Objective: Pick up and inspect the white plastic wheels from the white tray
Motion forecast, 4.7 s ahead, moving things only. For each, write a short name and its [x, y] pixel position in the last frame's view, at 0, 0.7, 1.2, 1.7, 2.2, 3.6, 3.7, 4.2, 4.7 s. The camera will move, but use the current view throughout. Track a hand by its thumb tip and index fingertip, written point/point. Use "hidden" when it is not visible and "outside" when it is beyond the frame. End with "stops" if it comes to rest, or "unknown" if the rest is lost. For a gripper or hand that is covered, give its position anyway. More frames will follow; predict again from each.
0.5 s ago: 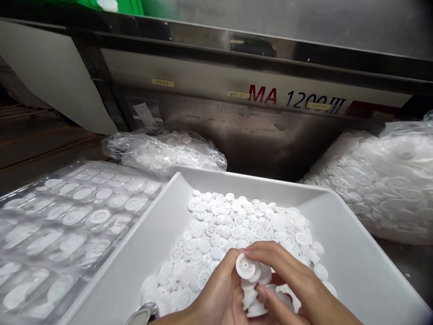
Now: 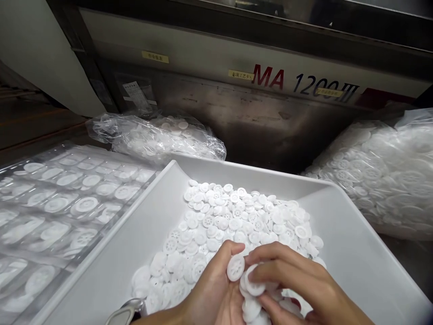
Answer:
handful of white plastic wheels: [248, 287] [247, 287] [250, 285] [254, 282] [254, 281] [249, 269] [250, 269] [253, 271] [254, 275]

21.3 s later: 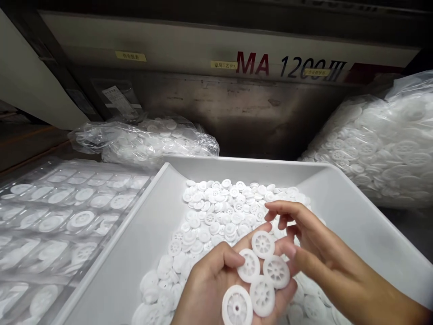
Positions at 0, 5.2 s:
right hand: [283, 244]/[271, 211] outside

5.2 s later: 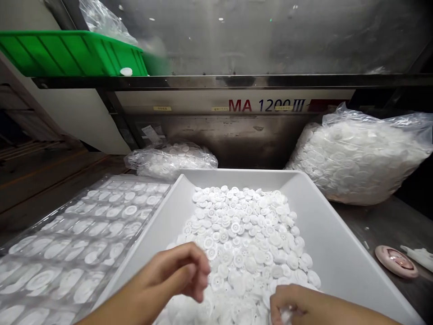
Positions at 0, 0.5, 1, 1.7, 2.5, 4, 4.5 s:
handful of white plastic wheels: [287, 315] [229, 231] [234, 225] [234, 228] [238, 234] [235, 226] [231, 223]
left hand: [196, 274]/[199, 285] [234, 215]/[239, 217] [231, 208]/[242, 209] [230, 207]/[242, 211] [235, 213]/[248, 218] [236, 223]/[246, 209] [231, 206]/[243, 207]
right hand: outside [245, 241]/[216, 220] [251, 213]/[236, 206] unknown

